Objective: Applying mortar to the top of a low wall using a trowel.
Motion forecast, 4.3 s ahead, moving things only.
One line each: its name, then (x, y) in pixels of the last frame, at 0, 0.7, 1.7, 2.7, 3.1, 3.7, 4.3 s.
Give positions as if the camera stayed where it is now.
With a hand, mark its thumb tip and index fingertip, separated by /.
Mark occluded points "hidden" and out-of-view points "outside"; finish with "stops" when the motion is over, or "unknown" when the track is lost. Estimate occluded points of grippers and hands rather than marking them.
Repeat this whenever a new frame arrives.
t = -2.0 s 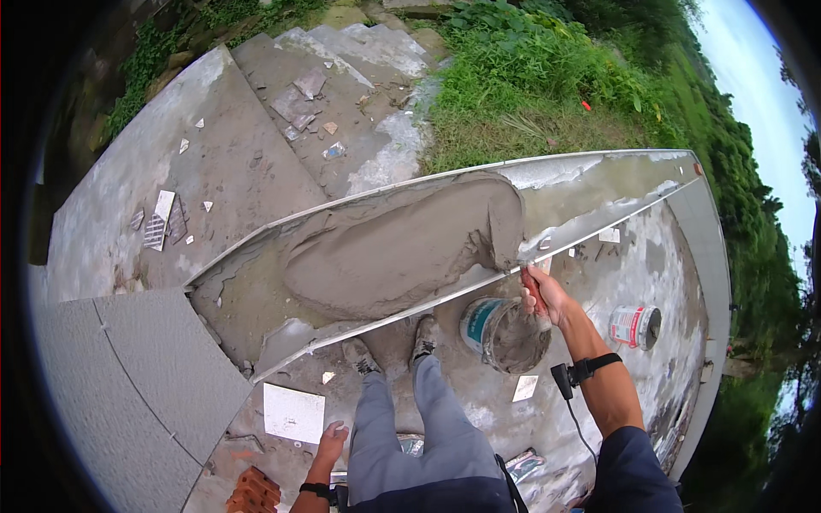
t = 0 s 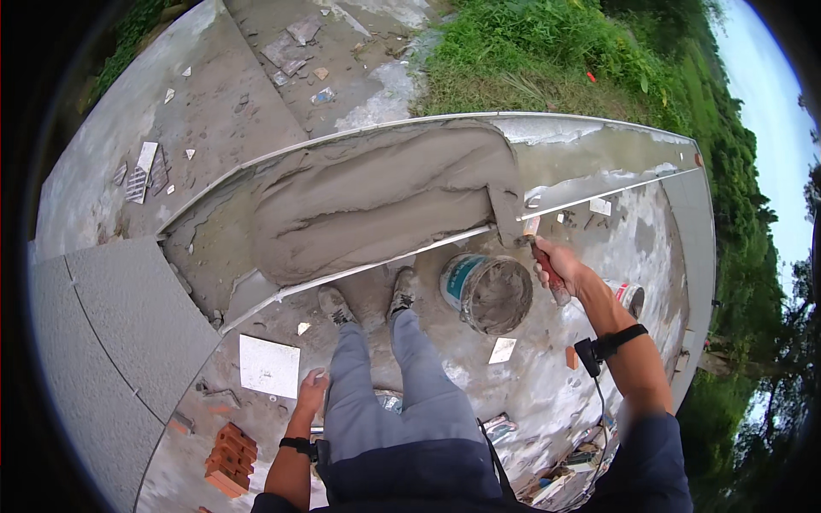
red-handled trowel: (517, 232) (405, 274) (370, 258) (436, 172) (471, 190) (532, 167) (538, 211)
left hand: (327, 377)/(323, 371) (323, 385)/(319, 380) (329, 376)/(324, 372) (314, 377)/(311, 372) (315, 379)/(311, 374) (334, 368)/(329, 363) (343, 364)/(336, 359)
right hand: (536, 240)/(535, 260) (430, 302)/(437, 286) (407, 280)/(409, 262) (466, 203)/(479, 193) (488, 203)/(486, 221) (541, 193)/(551, 195) (558, 223)/(551, 237)

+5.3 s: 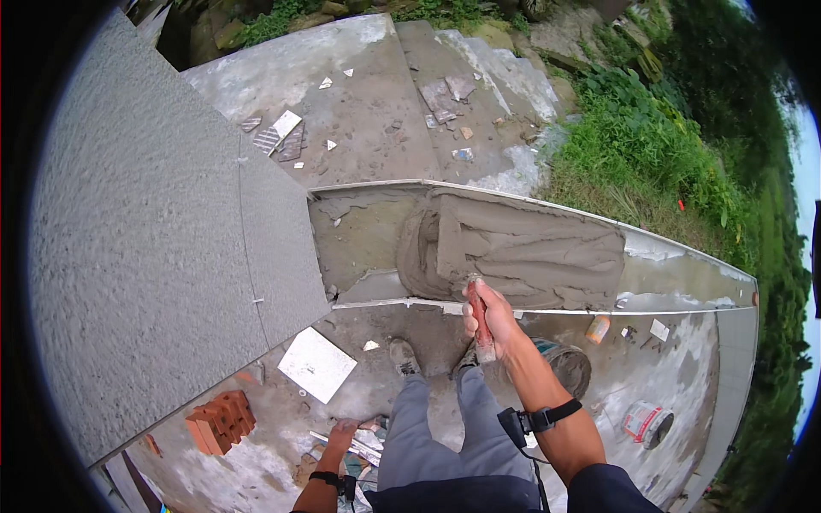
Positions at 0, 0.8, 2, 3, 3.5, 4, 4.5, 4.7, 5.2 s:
red-handled trowel: (460, 268) (523, 263) (544, 396) (511, 426) (585, 402) (560, 413) (567, 402) (591, 369) (577, 404)
left hand: (356, 424)/(355, 422) (364, 414)/(360, 409) (413, 438)/(392, 413) (428, 453)/(411, 427) (433, 443)/(429, 417) (436, 429)/(436, 405) (455, 427)/(454, 407) (457, 432)/(455, 414) (451, 435)/(450, 418)
right hand: (480, 279)/(466, 293) (537, 276)/(529, 289) (541, 412)/(532, 418) (497, 454)/(505, 452) (589, 424)/(592, 421) (573, 432)/(571, 432) (579, 416)/(580, 414) (604, 393)/(605, 384) (575, 423)/(577, 426)

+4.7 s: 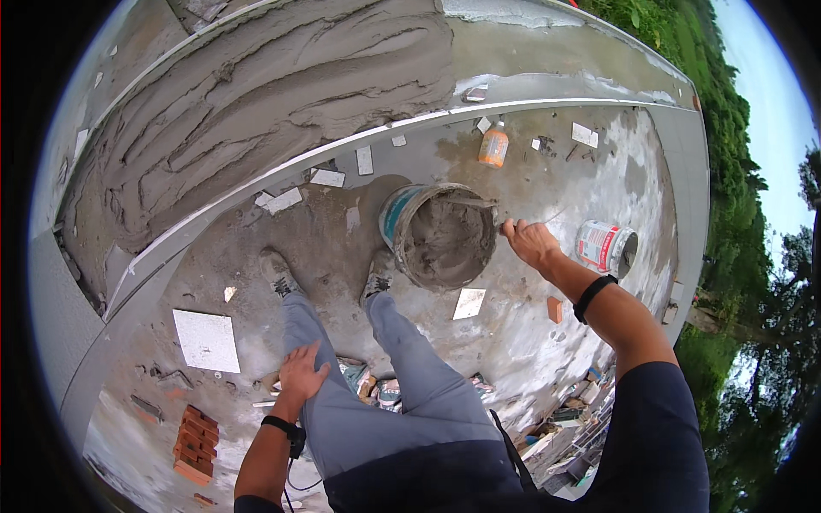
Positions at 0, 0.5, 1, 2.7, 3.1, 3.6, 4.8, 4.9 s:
red-handled trowel: (485, 208) (487, 262) (499, 234) (454, 263) (429, 264) (437, 249) (475, 137) (500, 183)
left hand: (326, 367)/(316, 343) (321, 374)/(311, 352) (316, 366)/(307, 345) (304, 371)/(301, 354) (300, 359)/(297, 342) (297, 353)/(288, 335) (321, 347)/(310, 329) (330, 359)/(321, 340)
right hand: (518, 238)/(516, 225) (494, 289)/(500, 293) (502, 260)/(508, 267) (471, 279)/(468, 275) (436, 280)/(439, 273) (445, 287)/(451, 280) (467, 248)/(481, 217) (505, 281)/(514, 257)

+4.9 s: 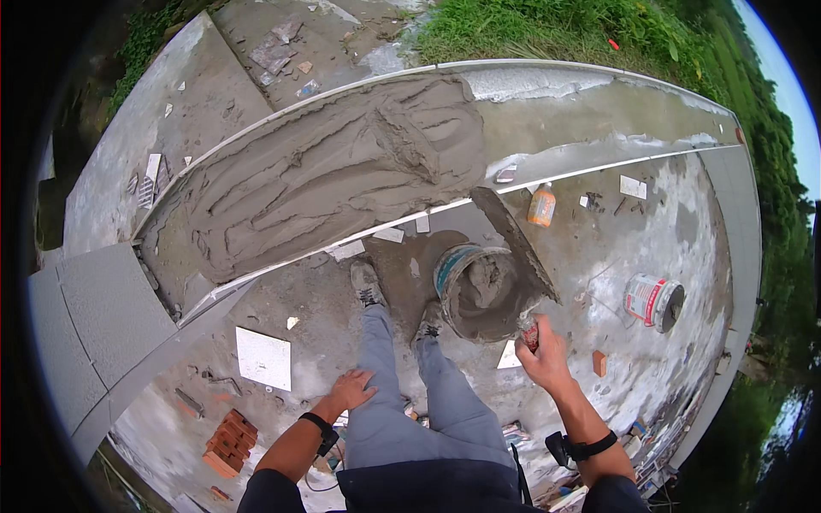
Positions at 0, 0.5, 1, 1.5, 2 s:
red-handled trowel: (523, 260) (492, 291) (480, 309) (516, 310) (441, 230)
right hand: (521, 343)/(531, 323) (502, 314)/(505, 310) (490, 345)/(495, 340) (524, 385)/(534, 373) (452, 317)/(464, 292)

